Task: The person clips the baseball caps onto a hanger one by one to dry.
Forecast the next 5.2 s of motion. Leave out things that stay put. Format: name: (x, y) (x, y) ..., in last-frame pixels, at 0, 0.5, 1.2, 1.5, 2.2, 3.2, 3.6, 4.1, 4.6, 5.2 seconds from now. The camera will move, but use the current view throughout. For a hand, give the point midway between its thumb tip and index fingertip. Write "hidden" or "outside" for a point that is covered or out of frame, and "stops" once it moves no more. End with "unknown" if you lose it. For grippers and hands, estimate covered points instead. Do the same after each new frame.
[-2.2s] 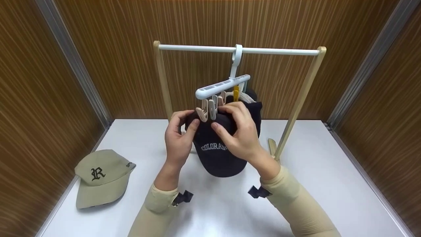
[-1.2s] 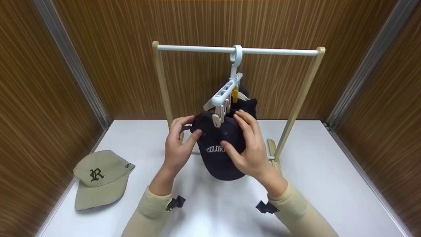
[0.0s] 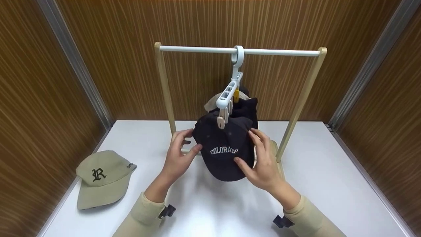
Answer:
navy COLORADO baseball cap: (224, 146) (224, 145) (225, 146) (224, 146) (218, 143) (206, 134) (203, 129) stops
pale blue hanger with clips: (231, 90) (232, 90) (232, 88) (231, 88) (228, 86) (223, 83) stops
left hand: (202, 136) (201, 138) (198, 139) (195, 139) (179, 136) (156, 132) (144, 131) (124, 132) (107, 136) (102, 133)
right hand: (246, 142) (248, 144) (243, 151) (239, 154) (223, 160) (199, 160) (190, 159) (176, 160) (164, 159) (152, 153)

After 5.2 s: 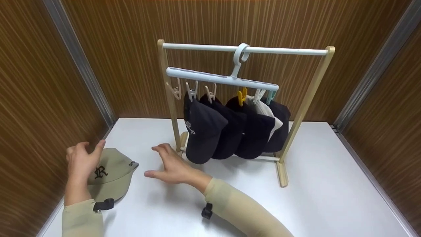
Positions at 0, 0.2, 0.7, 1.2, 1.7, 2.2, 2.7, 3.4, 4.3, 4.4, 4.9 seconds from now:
khaki baseball cap with letter R: (109, 175) (109, 175) (85, 155) (84, 145) (80, 136) (88, 132) (99, 132) (112, 135) (114, 134) (114, 133) (112, 129)
left hand: (98, 141) (98, 139) (101, 138) (109, 130) (115, 127) (124, 123) (133, 127) (145, 126) stops
right hand: (153, 159) (150, 157) (146, 152) (148, 146) (148, 144) (151, 139) (154, 138) (162, 137) (161, 137) (162, 136) (160, 132)

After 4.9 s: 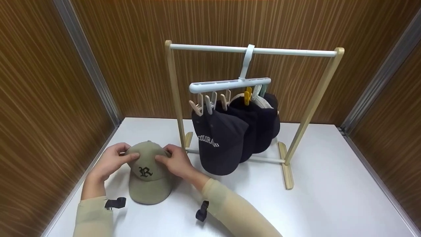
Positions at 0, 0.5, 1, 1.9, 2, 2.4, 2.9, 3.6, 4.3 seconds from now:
khaki baseball cap with letter R: (149, 172) (155, 167) (158, 166) (163, 166) (164, 166) (163, 168) (165, 165) (169, 165) (178, 161)
left hand: (141, 153) (144, 150) (147, 150) (152, 147) (153, 147) (153, 146) (154, 144) (158, 141) (168, 136)
right hand: (162, 155) (164, 153) (166, 154) (173, 155) (173, 155) (174, 155) (177, 154) (182, 151) (192, 148)

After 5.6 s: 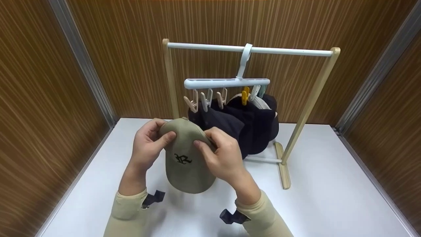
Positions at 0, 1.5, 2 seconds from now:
khaki baseball cap with letter R: (187, 155) (191, 157) (195, 159)
right hand: (202, 140) (205, 131) (203, 113)

